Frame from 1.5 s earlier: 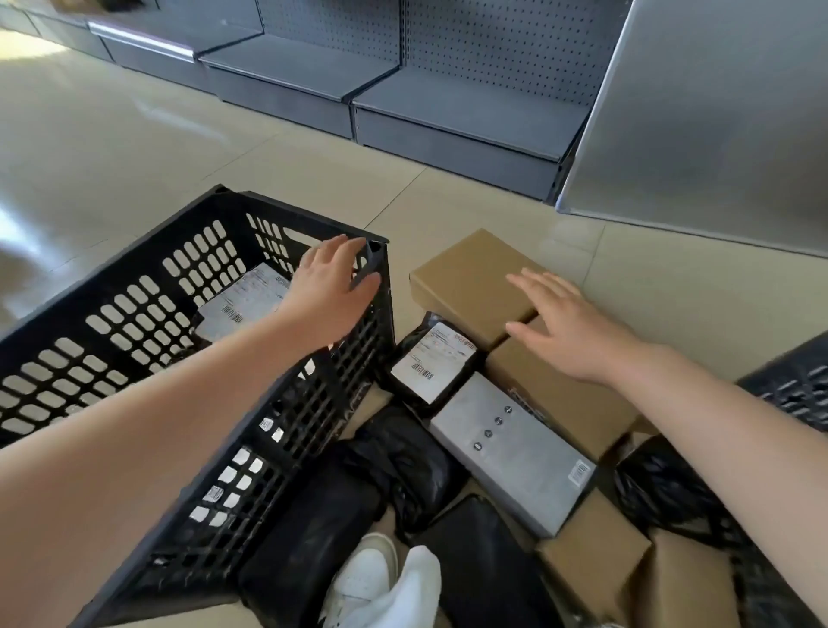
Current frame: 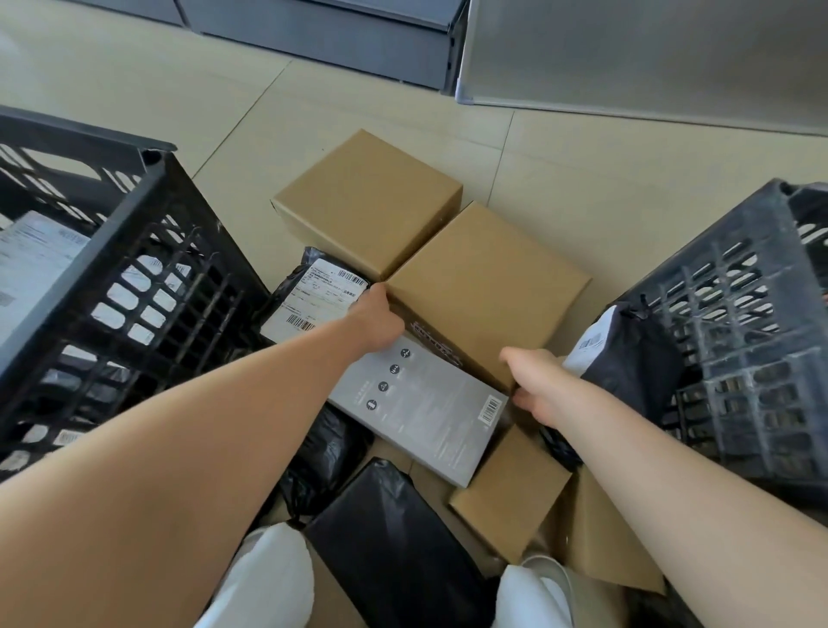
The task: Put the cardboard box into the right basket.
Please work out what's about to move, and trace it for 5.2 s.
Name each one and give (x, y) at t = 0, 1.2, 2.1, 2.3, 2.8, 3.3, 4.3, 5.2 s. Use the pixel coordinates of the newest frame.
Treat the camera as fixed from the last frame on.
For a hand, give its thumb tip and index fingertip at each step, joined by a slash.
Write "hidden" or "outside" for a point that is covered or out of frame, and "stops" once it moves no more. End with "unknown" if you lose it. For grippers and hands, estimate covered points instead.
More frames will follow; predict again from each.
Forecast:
brown cardboard box with shipping label: (485, 291) (504, 253) (460, 231) (443, 234) (496, 209) outside outside outside
left hand: (388, 321)/(385, 287) (385, 231)/(393, 211) (334, 185)/(338, 179) (325, 186)/(328, 191) (361, 175)/(362, 179) (655, 112)/(583, 142) outside outside
right hand: (504, 356)/(505, 363) (604, 247)/(592, 246) (578, 228)/(573, 205) (557, 243)/(572, 205) (647, 271)/(620, 264) outside outside outside

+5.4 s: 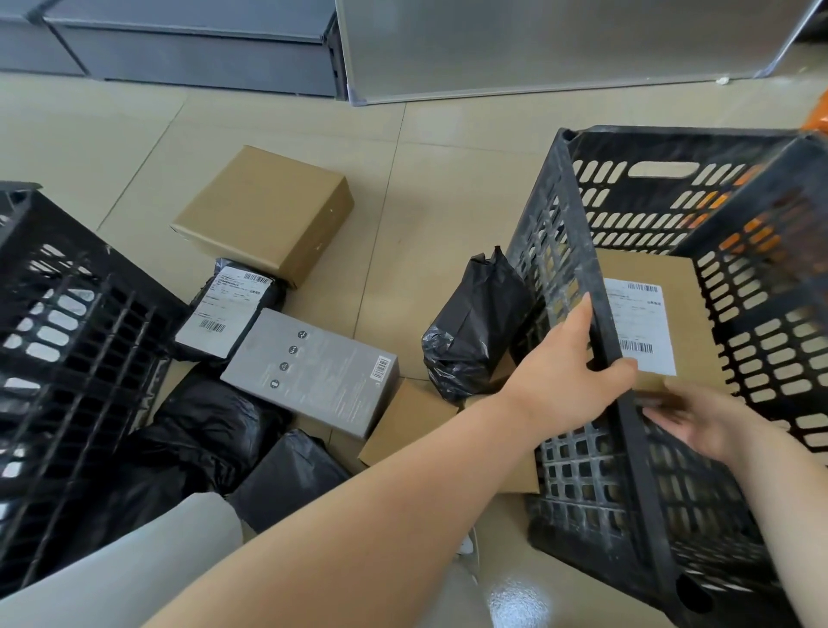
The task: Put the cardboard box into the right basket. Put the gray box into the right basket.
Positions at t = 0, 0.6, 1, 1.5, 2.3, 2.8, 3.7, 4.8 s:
brown cardboard box with shipping label: (651, 324) (648, 310) (639, 307) (626, 312) stops
gray product box: (310, 372) (310, 372) (310, 372) (310, 372) (310, 372) (308, 372) (297, 341) (285, 328)
left hand: (628, 359)/(614, 302) (627, 358)/(607, 296) (604, 334)/(556, 286) (372, 227)/(349, 196) (234, 340)/(230, 333) (248, 349)/(243, 337) (217, 291)/(231, 317) (215, 314)/(219, 311)
right hand: (659, 384)/(657, 383) (637, 362)/(645, 368) (664, 288)/(663, 296) (565, 156)/(586, 126) (364, 304)/(389, 289) (371, 351)/(375, 358) (385, 352)/(376, 335) (355, 311)/(359, 318)

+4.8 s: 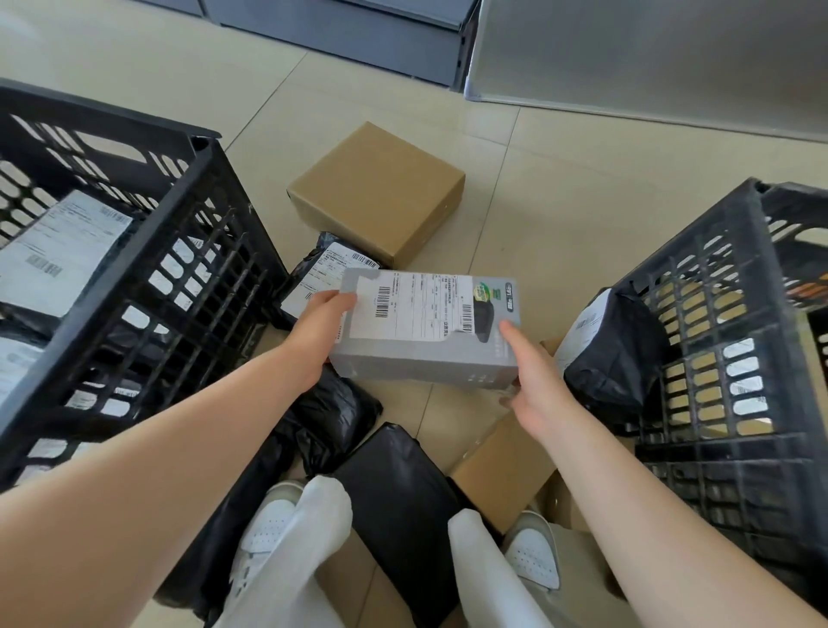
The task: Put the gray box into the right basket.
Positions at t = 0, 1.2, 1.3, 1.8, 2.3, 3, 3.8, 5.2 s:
gray product box: (427, 326) outside outside outside outside outside (812, 511) (782, 490)
left hand: (352, 296)/(348, 292) (796, 257)/(744, 246) outside/(787, 288) outside outside outside outside/(824, 383) (691, 332)/(679, 288)
right hand: (498, 323)/(491, 329) outside outside outside outside outside outside outside

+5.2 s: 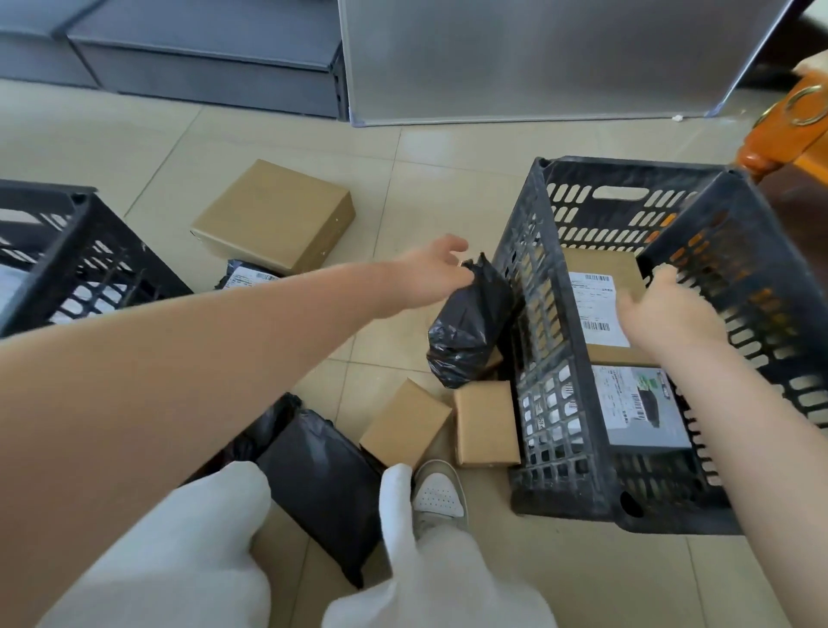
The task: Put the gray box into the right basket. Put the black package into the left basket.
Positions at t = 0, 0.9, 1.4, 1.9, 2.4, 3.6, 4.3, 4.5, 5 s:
bulky black package with white label: (470, 324) (442, 327) (452, 317) (408, 274) (319, 357) (289, 299) (30, 242) outside outside
left hand: (467, 275)/(467, 246) (228, 349)/(226, 328) (250, 375)/(249, 350) (271, 359)/(277, 328) (291, 303)/(306, 310) (251, 331)/(241, 317) (14, 231)/(35, 227) outside outside
right hand: (630, 288)/(663, 286) (424, 301)/(450, 270) (442, 322)/(482, 279) (430, 281)/(444, 258) (351, 343)/(335, 328) (324, 294)/(337, 295) (113, 212)/(160, 230) (23, 205)/(85, 237) outside

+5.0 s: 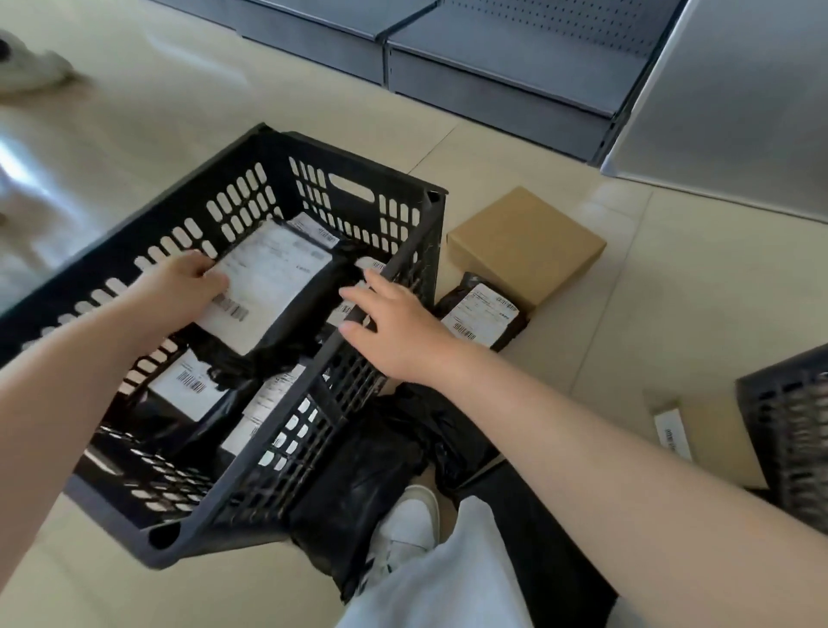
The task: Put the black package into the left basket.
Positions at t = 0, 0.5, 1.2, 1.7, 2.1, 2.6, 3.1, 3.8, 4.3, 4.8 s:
bulky black package with white label: (269, 295) (253, 391) (266, 390) (262, 391) (266, 384) stops
long flat black package with white label: (543, 557) (543, 557) (543, 557) (543, 557) (543, 557) (543, 557) (526, 536) (537, 514) (548, 486) (547, 467)
left hand: (227, 277)/(231, 279) (228, 401)/(234, 377) (287, 400)/(260, 355) (291, 367)/(261, 321) (360, 256)/(368, 215) (434, 398)/(435, 371) (422, 451)/(421, 417) (454, 445)/(455, 411) (503, 464)/(508, 469) (498, 461)/(511, 469)
right hand: (342, 317)/(342, 284) (339, 332)/(341, 303) (340, 332)/(340, 299) (405, 326)/(394, 278) (476, 329)/(480, 294) (515, 425)/(517, 402) (530, 463)/(529, 460) (576, 440)/(564, 438) unknown

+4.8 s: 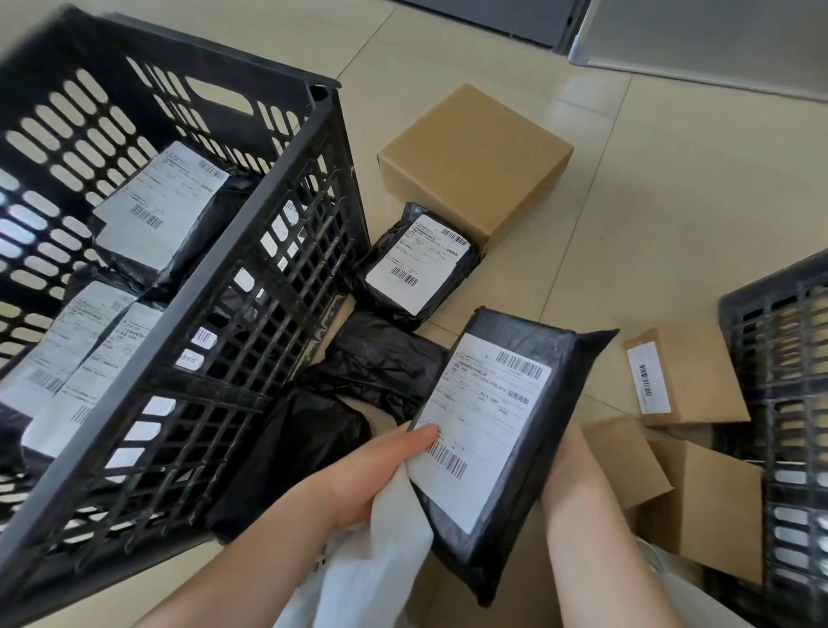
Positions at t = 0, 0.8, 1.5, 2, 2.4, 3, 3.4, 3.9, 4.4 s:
long flat black package with white label: (492, 440) (339, 188) (126, 208) (204, 206) (227, 223) (231, 219) (231, 210) (225, 216) (218, 221)
left hand: (435, 438)/(455, 441) (273, 211)/(276, 209) (27, 193)/(46, 228) (154, 194)/(164, 222) (198, 214)/(202, 227) (223, 247)/(197, 211) (211, 221)/(191, 177) (293, 184)/(313, 131) (345, 409)/(327, 370)
right hand: (518, 401)/(514, 398) (380, 317)/(349, 313) (266, 335)/(219, 257) (251, 326)/(220, 255) (252, 328)/(222, 255) (253, 335)/(219, 257) (274, 324)/(226, 240) (414, 345)/(428, 283) (441, 413)/(460, 382)

